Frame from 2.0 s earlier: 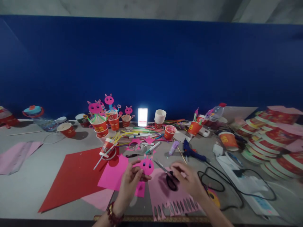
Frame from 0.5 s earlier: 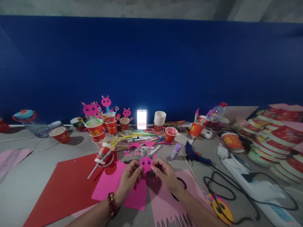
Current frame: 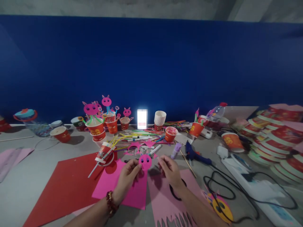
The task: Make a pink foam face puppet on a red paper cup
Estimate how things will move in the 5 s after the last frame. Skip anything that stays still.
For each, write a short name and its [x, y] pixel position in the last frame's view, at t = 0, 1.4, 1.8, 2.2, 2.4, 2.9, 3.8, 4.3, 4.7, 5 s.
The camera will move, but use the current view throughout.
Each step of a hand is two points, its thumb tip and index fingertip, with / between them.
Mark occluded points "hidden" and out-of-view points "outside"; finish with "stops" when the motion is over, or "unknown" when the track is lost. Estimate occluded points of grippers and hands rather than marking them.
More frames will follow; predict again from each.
pink foam face cutout: [145, 162] hidden hidden hidden hidden hidden [152, 186] stops
white marker with green cap: [155, 150] [155, 150] [155, 150] [155, 150] [155, 150] [155, 150] [155, 150] [152, 147] [158, 162] [161, 168]
left hand: [142, 164]/[140, 170] [167, 173]/[178, 182] unknown

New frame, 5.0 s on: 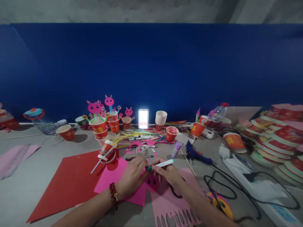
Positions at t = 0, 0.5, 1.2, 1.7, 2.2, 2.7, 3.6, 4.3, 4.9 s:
red paper cup with pink puppet: [127, 122] [127, 122] [132, 121] [138, 144] [133, 178] [128, 192] [137, 187] [137, 187] [138, 192]
white marker with green cap: [161, 165] [164, 167] [164, 167] [170, 161] [161, 166] [156, 152] stops
white marker with red cap: hidden hidden hidden hidden hidden hidden [146, 157] [196, 151] [161, 163]
left hand: [148, 171]/[149, 169] [133, 128]/[133, 124] [134, 122]/[133, 119] [139, 143]/[137, 146] [142, 176]/[139, 174] [138, 178]/[135, 184] [135, 158]/[139, 157] [117, 163]/[110, 184] [138, 157]/[133, 164]
right hand: [152, 166]/[153, 168] [155, 165]/[153, 167] [154, 167]/[153, 169] [162, 159]/[159, 160] [165, 163]/[157, 159] [155, 146]/[152, 145] [154, 154]/[151, 154] [190, 148]/[184, 167] [152, 160]/[153, 163]

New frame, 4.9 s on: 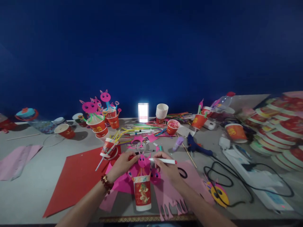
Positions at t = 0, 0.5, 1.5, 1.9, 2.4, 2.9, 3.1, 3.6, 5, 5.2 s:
red paper cup with pink puppet: [143, 187] [141, 187] [142, 190] [142, 190] [142, 190] [142, 190] [142, 189] [142, 191] stops
white marker with red cap: [164, 161] [158, 160] [157, 166] [157, 166] [157, 166] [157, 166] [157, 165] [156, 169] stops
right hand: [154, 158]/[155, 161] [150, 158]/[152, 161] [149, 162]/[149, 167] [149, 162]/[149, 167] [150, 163]/[149, 167] [149, 162]/[149, 167] [150, 162]/[150, 167] [148, 166]/[147, 169] [146, 165]/[146, 169] [145, 165]/[145, 170]

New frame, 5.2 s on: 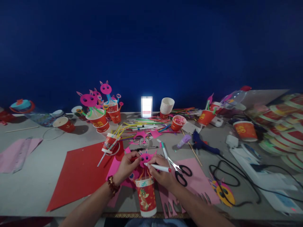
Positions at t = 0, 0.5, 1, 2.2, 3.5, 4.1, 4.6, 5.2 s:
red paper cup with pink puppet: [146, 191] [146, 191] [146, 190] [146, 191] [145, 190] [145, 191] [146, 185] [151, 196]
white marker with red cap: [159, 167] [158, 167] [161, 166] [160, 166] [164, 164] [162, 165] [168, 161] [172, 168]
left hand: [143, 157]/[139, 162] [143, 157]/[139, 162] [143, 157]/[139, 162] [143, 157]/[139, 162] [142, 157]/[138, 162] [143, 157]/[138, 162] [141, 155]/[139, 160] [142, 165]/[148, 151]
right hand: [149, 163]/[149, 168] [149, 163]/[149, 168] [153, 161]/[153, 167] [152, 163]/[151, 167] [155, 160]/[156, 167] [155, 161]/[155, 167] [161, 155]/[159, 153] [161, 162]/[159, 164]

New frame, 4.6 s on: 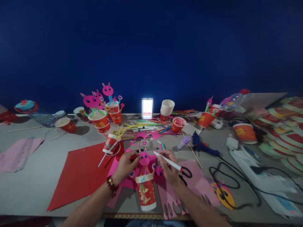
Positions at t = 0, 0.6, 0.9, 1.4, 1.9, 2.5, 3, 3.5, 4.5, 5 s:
red paper cup with pink puppet: [146, 186] [151, 195] [151, 195] [151, 195] [151, 195] [151, 195] [150, 192] [151, 176] [136, 111] [131, 112]
white marker with red cap: [168, 161] [170, 165] [170, 170] [172, 171] [176, 173] [171, 149] [166, 133] stops
left hand: [142, 156]/[139, 160] [143, 165]/[148, 151] [147, 172]/[153, 153] [151, 179]/[159, 155] [162, 185]/[162, 157] [140, 166]/[143, 160] [144, 183]/[145, 181] [141, 181]/[145, 177] [138, 169]/[140, 166] [140, 172]/[142, 171]
right hand: [161, 156]/[159, 154] [161, 163]/[160, 164] [161, 167]/[160, 172] [162, 173]/[160, 177] [174, 162]/[171, 176] [172, 152]/[166, 148] [162, 150]/[157, 142] [151, 188]/[153, 155] [133, 115]/[137, 112] [131, 114]/[133, 111]

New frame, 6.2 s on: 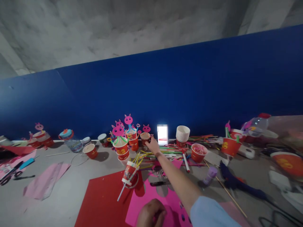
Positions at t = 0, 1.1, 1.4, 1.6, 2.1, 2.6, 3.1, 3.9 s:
left hand: [164, 214]/[165, 217] [164, 214]/[166, 217] [164, 212]/[165, 216] [164, 211]/[166, 217] [165, 212]/[168, 218] outside/[183, 204] [183, 224]/[182, 201] [182, 218]/[183, 200]

